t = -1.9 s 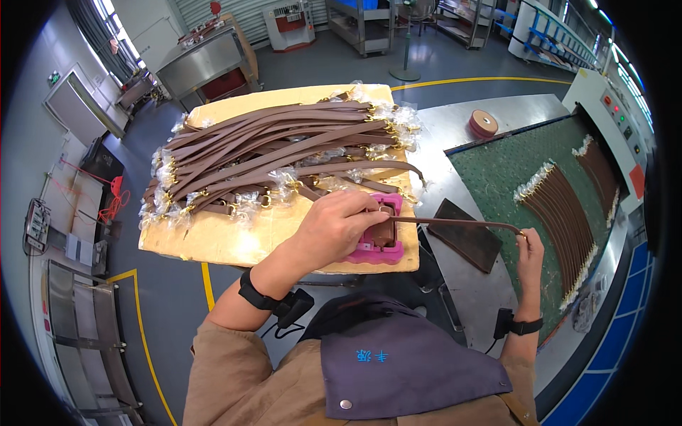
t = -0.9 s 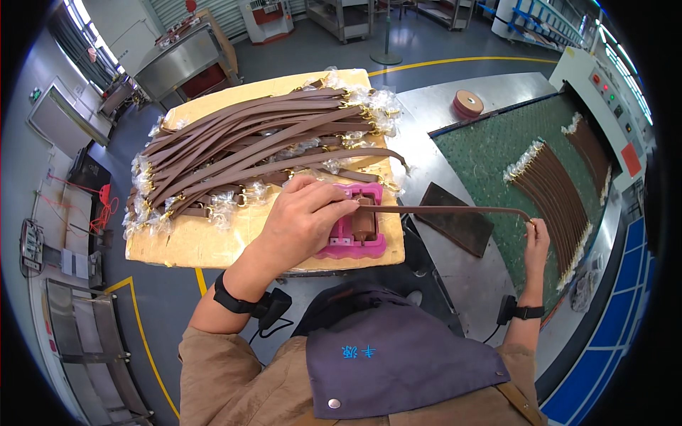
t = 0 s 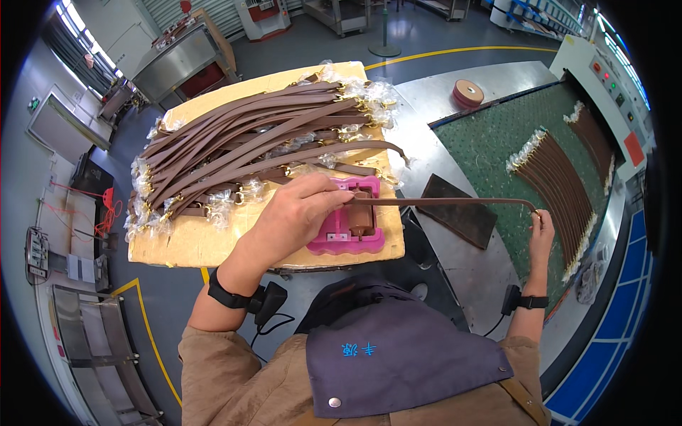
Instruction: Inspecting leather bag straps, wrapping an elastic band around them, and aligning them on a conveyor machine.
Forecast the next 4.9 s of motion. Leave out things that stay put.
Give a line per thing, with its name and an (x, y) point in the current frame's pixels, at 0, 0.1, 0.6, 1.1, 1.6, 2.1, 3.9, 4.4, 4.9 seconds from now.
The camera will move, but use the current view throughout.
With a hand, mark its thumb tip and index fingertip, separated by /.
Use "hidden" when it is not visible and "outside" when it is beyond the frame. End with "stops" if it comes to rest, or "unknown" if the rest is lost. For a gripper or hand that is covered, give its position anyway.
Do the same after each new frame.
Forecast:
brown leather strap with gold clasps: (453, 201) (453, 202) (459, 204) (459, 205) (455, 266) (575, 227) (603, 231) (611, 227) (613, 226)
left hand: (328, 209)/(348, 196) (329, 208)/(349, 196) (338, 210)/(356, 196) (336, 206)/(360, 195) (317, 263)/(347, 253) (453, 287)/(464, 273) (467, 239)/(470, 216) (522, 295)/(542, 285) (537, 322)/(563, 313)
right hand: (535, 213)/(534, 214) (536, 214)/(534, 215) (538, 218)/(536, 220) (536, 221)/(534, 222) (535, 252)/(533, 253) (562, 310)/(553, 311) (575, 312)/(568, 315) (581, 317)/(571, 320) (581, 320)/(574, 320)

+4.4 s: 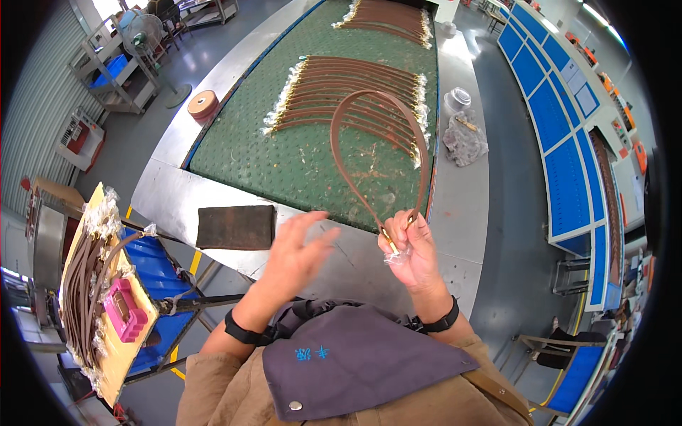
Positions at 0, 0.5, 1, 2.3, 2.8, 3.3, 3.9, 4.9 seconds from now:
brown leather strap with gold clasps: (368, 92) (361, 91) (366, 92) (319, 115) (366, 112) (374, 111) (376, 89) (346, 128)
left hand: (325, 250)/(331, 229) (357, 269)/(373, 243) (331, 263)/(334, 243) (364, 270)/(363, 241) (267, 233)/(259, 225) (345, 236)/(327, 201) (368, 211)/(340, 179) (267, 138)/(270, 120)
right hand: (420, 221)/(408, 234) (418, 228)/(406, 236) (419, 228)/(407, 235) (393, 239)/(380, 239) (410, 214)/(402, 224) (408, 214)/(401, 223) (413, 209)/(409, 220) (417, 169)/(422, 176)

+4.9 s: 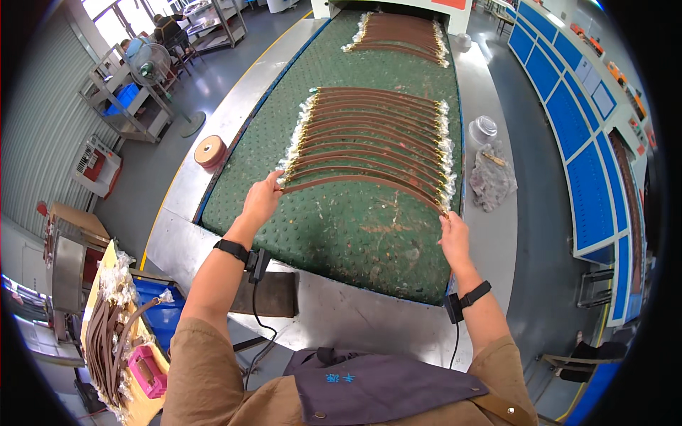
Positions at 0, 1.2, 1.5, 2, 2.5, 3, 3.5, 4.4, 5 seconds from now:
left hand: (279, 193)/(281, 172) (290, 188)/(288, 170) (281, 190)/(282, 171) (282, 191)/(281, 171) (282, 191)/(280, 169) (278, 177)/(272, 149) (265, 321)/(219, 299) (125, 372)/(110, 357) (114, 369)/(94, 354)
right hand: (442, 217)/(447, 224) (439, 221)/(445, 218) (434, 220)/(440, 217) (438, 218)/(442, 216) (436, 218)/(441, 215) (461, 233)/(471, 218) (448, 257)/(448, 250) (187, 316)/(182, 298) (157, 296)/(158, 287)

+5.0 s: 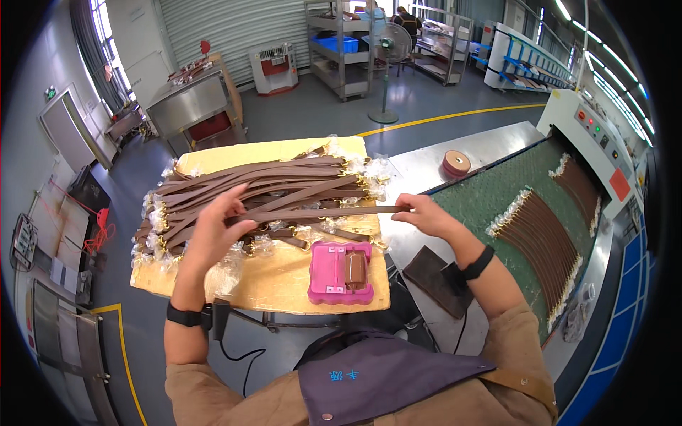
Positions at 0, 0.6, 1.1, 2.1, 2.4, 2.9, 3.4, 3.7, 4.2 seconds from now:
brown leather strap with gold clasps: (298, 214) (278, 192) (244, 231) (266, 249) (263, 238) (260, 237) (261, 236) (261, 236) (285, 246)
left hand: (250, 225)/(245, 188) (166, 194)/(158, 164) (339, 244)/(346, 219) (352, 261)/(360, 244) (345, 259)/(358, 252) (337, 259)/(351, 253) stops
right hand: (393, 219)/(398, 213) (400, 208)/(395, 209) (364, 226)/(347, 234) (379, 256)/(379, 261) (375, 261)/(375, 258) (369, 259)/(370, 254) (371, 259)/(367, 252) (373, 260)/(371, 253) (400, 260)/(401, 257)

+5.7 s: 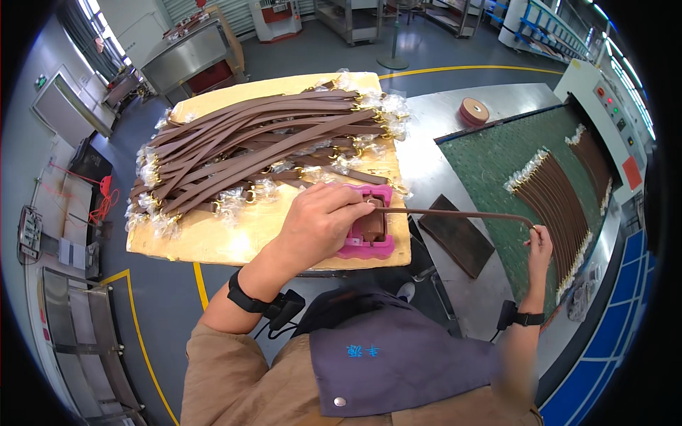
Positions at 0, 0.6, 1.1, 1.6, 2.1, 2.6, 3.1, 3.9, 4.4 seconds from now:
brown leather strap with gold clasps: (432, 212) (451, 213) (461, 215) (462, 216) (460, 217) (475, 230) (520, 282) (572, 210) (572, 210)
left hand: (351, 215)/(368, 206) (347, 219)/(364, 207) (343, 218)/(366, 206) (349, 218)/(369, 205) (350, 216)/(374, 209) (349, 225)/(375, 218) (407, 280)/(402, 268) (523, 307)/(530, 304) (522, 298)/(528, 295)
right hand: (533, 230)/(531, 229) (535, 230)/(533, 229) (536, 231)/(534, 230) (536, 234)/(534, 233) (534, 236)/(532, 235) (540, 252)/(538, 253) (542, 309)/(536, 309) (547, 312)/(541, 314) (550, 307)/(544, 310)

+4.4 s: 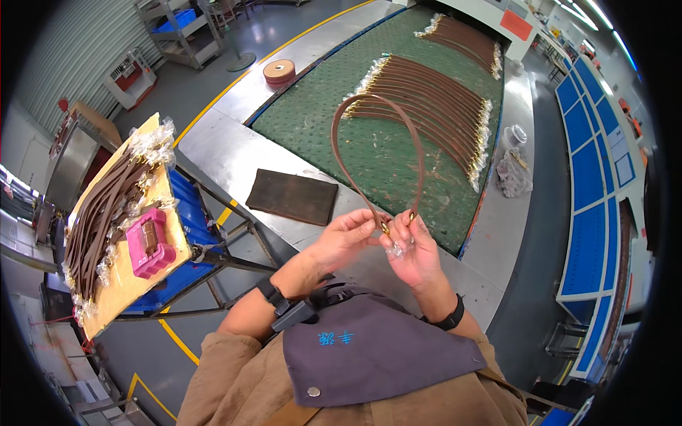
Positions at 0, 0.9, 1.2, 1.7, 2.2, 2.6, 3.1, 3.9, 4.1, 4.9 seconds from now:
brown leather strap with gold clasps: (373, 96) (406, 75) (396, 70) (395, 70) (422, 72) (410, 72) (406, 69) (406, 75) (400, 80) (366, 90)
left hand: (371, 224)/(384, 215) (365, 253)/(387, 242) (387, 272)/(409, 253) (385, 273)/(405, 247) (318, 237)/(312, 217) (351, 250)/(354, 225) (380, 268)/(395, 241) (316, 229)/(312, 208) (323, 229)/(322, 215) (389, 260)/(392, 230)
right hand: (417, 216)/(409, 224) (448, 223)/(436, 231) (447, 233)/(434, 240) (447, 238)/(434, 241) (453, 221)/(442, 230) (448, 220)/(436, 230) (448, 224)/(436, 236) (446, 222)/(438, 232) (441, 221)/(434, 231) (429, 228)/(421, 236)

